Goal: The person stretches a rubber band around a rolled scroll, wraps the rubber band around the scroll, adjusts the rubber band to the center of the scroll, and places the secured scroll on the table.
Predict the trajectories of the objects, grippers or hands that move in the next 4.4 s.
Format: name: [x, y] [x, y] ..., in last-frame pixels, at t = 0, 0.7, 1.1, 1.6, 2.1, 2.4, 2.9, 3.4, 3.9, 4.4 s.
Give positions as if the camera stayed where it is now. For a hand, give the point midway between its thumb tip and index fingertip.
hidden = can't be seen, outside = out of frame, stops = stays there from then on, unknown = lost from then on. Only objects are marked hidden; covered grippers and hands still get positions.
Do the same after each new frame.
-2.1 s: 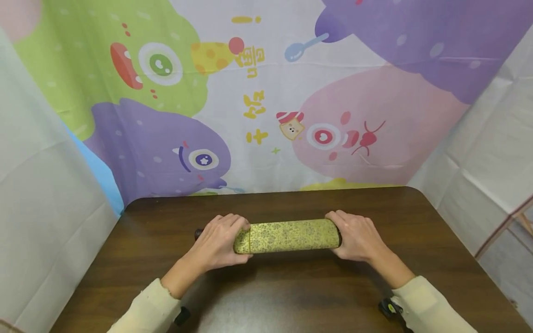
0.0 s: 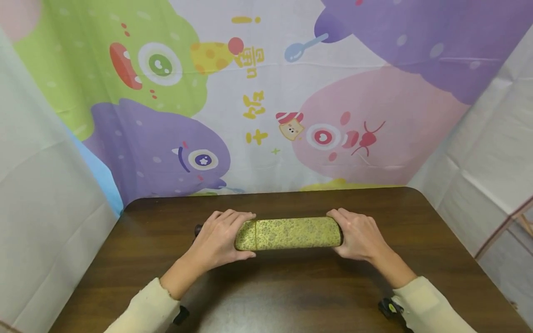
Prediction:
left hand: [254, 233] [254, 237] [255, 240] [255, 240] [260, 243] [257, 238] stops

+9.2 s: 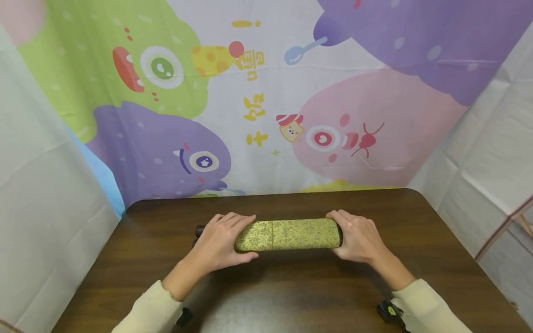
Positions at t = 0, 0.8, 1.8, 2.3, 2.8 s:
thin rubber band: [273, 235] [278, 234] [285, 230] [286, 236] [285, 238]
left hand: [254, 232] [238, 227] [245, 229] [248, 235] [249, 236]

